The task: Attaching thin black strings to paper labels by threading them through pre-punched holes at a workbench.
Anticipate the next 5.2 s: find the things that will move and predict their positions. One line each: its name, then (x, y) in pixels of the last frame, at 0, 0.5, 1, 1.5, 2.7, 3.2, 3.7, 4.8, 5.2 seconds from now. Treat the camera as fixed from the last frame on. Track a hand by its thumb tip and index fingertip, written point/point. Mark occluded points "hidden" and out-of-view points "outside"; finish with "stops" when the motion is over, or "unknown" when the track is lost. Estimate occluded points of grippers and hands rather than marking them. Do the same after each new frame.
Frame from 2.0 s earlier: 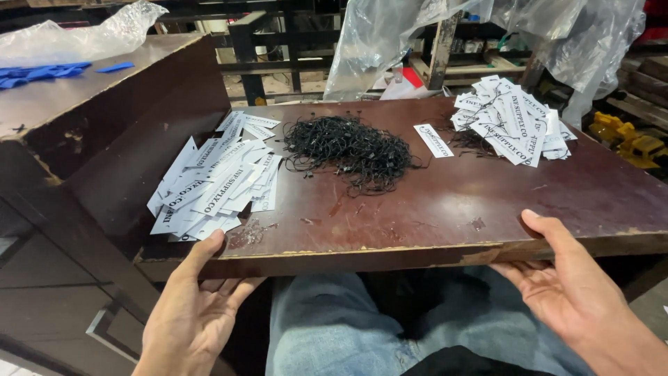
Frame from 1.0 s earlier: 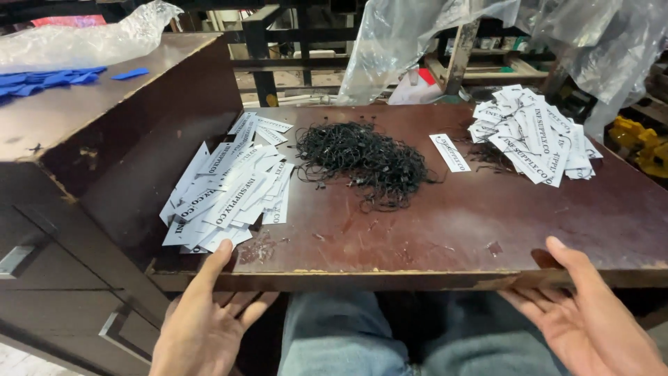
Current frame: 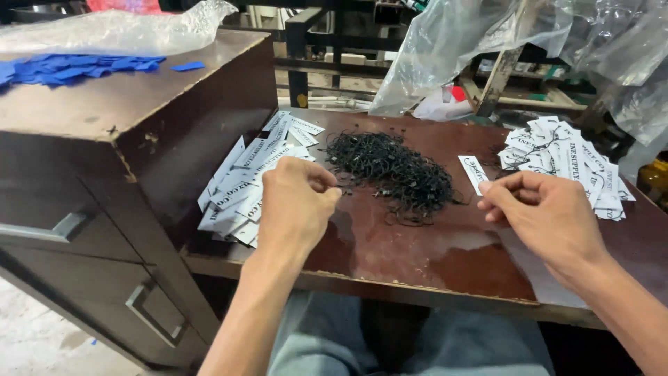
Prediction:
white paper label: (475, 173) (475, 173) (475, 173) (475, 173) (444, 146) (458, 144) (483, 140) stops
thin black string: hidden hidden hidden hidden (331, 116) (335, 112) (306, 110) (296, 95) (277, 85)
tangled pile of black strings: (390, 171) (390, 171) (390, 171) (390, 171) (390, 171) (390, 171) (336, 160) (348, 155) (346, 159)
left hand: (332, 191)/(340, 189) (319, 186)/(328, 180) (315, 180)/(320, 172) (321, 185)/(324, 175) (322, 76)/(319, 71) (334, 72)/(332, 70) (301, 75)/(297, 72) (241, 33)/(239, 31) outside
right hand: (481, 187)/(480, 201) (445, 178)/(442, 178) (396, 186)/(394, 184) (368, 195)/(363, 201) (436, 148)/(427, 145) (368, 160)/(358, 146) (353, 180)/(352, 177) (401, 140)/(401, 136) (375, 150)/(368, 139)

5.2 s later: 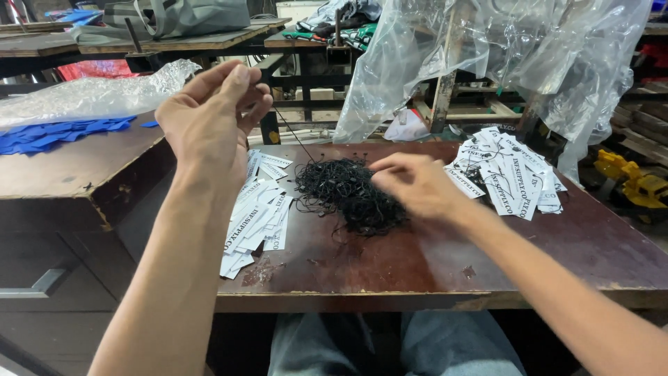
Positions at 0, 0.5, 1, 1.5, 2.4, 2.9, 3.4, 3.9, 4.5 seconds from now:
thin black string: (292, 134) (316, 159) (338, 183) (359, 206) (367, 212) (373, 211) (374, 214) (373, 216) (367, 222)
tangled pile of black strings: (350, 192) (352, 189) (338, 182) stops
left hand: (246, 67)/(243, 63) (209, 64)/(205, 64) (316, 136)/(309, 133) (311, 169)/(308, 165) (253, 227)/(240, 203) (251, 225)/(249, 208) (245, 228)/(249, 210) (246, 229)/(247, 209) (253, 216)/(258, 204)
right hand: (376, 185)/(370, 175) (406, 197)/(395, 195) (364, 185)/(355, 166) (347, 175)/(349, 168) (361, 186)/(358, 185) (370, 185)/(367, 184) (372, 188)/(368, 186) (368, 194)/(365, 193) (359, 200)/(356, 200)

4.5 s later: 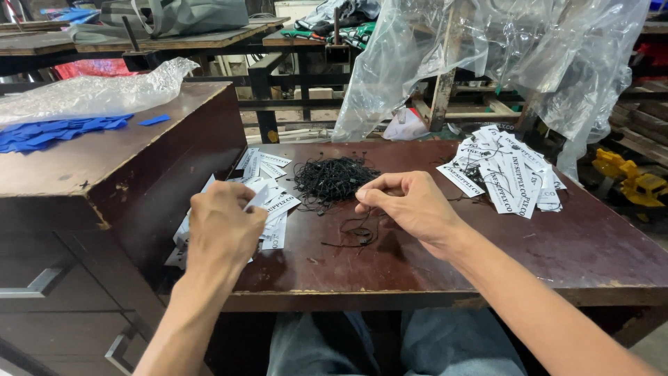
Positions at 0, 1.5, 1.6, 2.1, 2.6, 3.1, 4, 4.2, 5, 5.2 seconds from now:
white paper label: (257, 198) (337, 199) (338, 198) (349, 195) (349, 203) (346, 206) (342, 206) (338, 204) (325, 194) (322, 192)
thin black string: (365, 219) (360, 218) (360, 218) (363, 217) (369, 220) (364, 220) (364, 201) (370, 187) (397, 173) (403, 172)
left hand: (251, 213)/(256, 202) (361, 202)/(357, 190) (359, 198)/(356, 188) (361, 202)/(350, 186) (354, 212)/(360, 197) (354, 206)/(366, 196) (357, 216)/(345, 197) (355, 216)/(342, 195) (332, 203)/(322, 180) (332, 201)/(321, 180)
right hand: (358, 197)/(354, 197) (348, 193)/(346, 194) (350, 193)/(347, 196) (353, 194)/(351, 195) (366, 187)/(356, 182) (350, 208)/(347, 194) (366, 195)/(367, 187) (381, 183)/(382, 176) (431, 162)/(430, 161) (440, 161)/(440, 161)

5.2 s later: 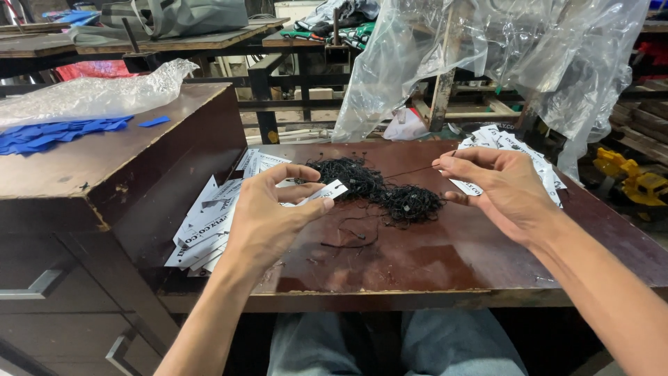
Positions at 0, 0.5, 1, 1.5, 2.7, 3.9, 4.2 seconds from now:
white paper label: (323, 194) (326, 198) (374, 196) (426, 176) hidden hidden hidden
tangled pile of black strings: (367, 187) (367, 187) (367, 187) (367, 187) (340, 185) (331, 185) (331, 185)
left hand: (332, 203)/(321, 182) (334, 209)/(318, 182) (377, 191)/(379, 186) (415, 181)/(404, 180) (281, 205)/(290, 199) (242, 207)/(246, 198) (261, 208)/(268, 201)
right hand: (440, 163)/(440, 162) (467, 167)/(465, 167) (442, 221)/(434, 215) (445, 207)/(436, 209) (382, 203)/(380, 189) (324, 244)/(333, 250) (323, 223)/(333, 229)

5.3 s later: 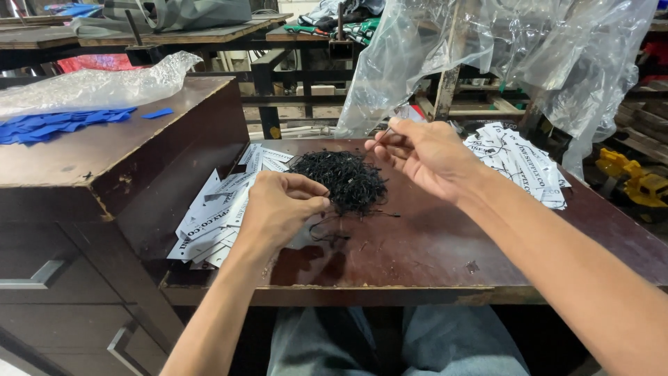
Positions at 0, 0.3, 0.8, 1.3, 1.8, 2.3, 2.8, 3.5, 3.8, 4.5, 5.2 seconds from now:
white paper label: hidden hidden hidden hidden hidden hidden hidden hidden hidden (325, 188) (342, 195)
thin black string: (362, 162) (366, 164) (375, 174) (402, 190) (432, 208) (421, 241) (420, 239) (421, 239) (420, 240) (407, 235) (395, 232)
left hand: (327, 207)/(330, 195) (311, 211)/(320, 200) (298, 221)/(309, 202) (332, 225)/(341, 216) (294, 200)/(297, 197) (257, 198)/(250, 190) (252, 193)/(247, 189) (242, 188)/(244, 186) (246, 181)/(253, 179) (330, 193)/(324, 194) (358, 196)/(338, 176)
right hand: (391, 123)/(381, 132) (404, 123)/(396, 133) (407, 129)/(404, 139) (429, 133)/(428, 135) (437, 152)/(438, 145) (421, 203)/(424, 195) (426, 209)/(428, 202) (429, 209)/(432, 203) (428, 208)/(430, 202) (372, 190)/(376, 179) (368, 186)/(370, 174)

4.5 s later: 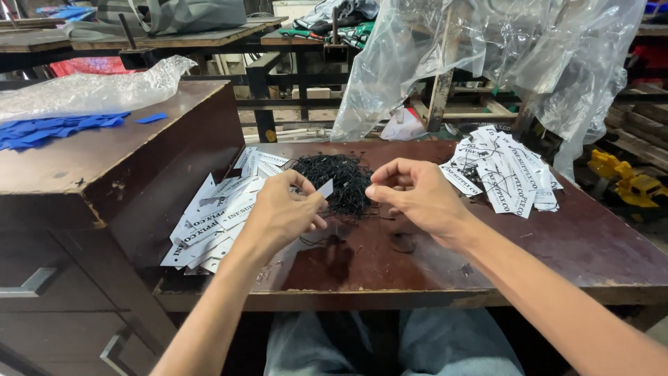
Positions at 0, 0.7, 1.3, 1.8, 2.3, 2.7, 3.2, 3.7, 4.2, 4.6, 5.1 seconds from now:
white paper label: (320, 192) (337, 199) (316, 195) (332, 228) (343, 226) (339, 225) (339, 227) (341, 232) (345, 227) (345, 222) (336, 216)
thin black string: (402, 238) (390, 236) (381, 247) (381, 240) (385, 242) (383, 239) (382, 240) (377, 240) (371, 233) (364, 187) (373, 184)
left hand: (325, 197)/(319, 199) (353, 200)/(333, 180) (325, 172)/(314, 181) (342, 222)/(330, 203) (346, 211)/(343, 189) (343, 207)/(342, 188) (346, 214)/(347, 194) (346, 216)/(342, 199) (343, 211)/(341, 204) (336, 206)/(335, 202) (326, 203)/(325, 199)
right hand: (367, 195)/(370, 183) (363, 190)/(365, 178) (353, 211)/(354, 202) (360, 195)/(365, 187) (361, 197)/(363, 189) (356, 196)/(357, 188) (360, 197)/(360, 190) (351, 202)/(350, 191) (353, 192)/(352, 184) (382, 178)/(383, 171) (409, 174)/(408, 169)

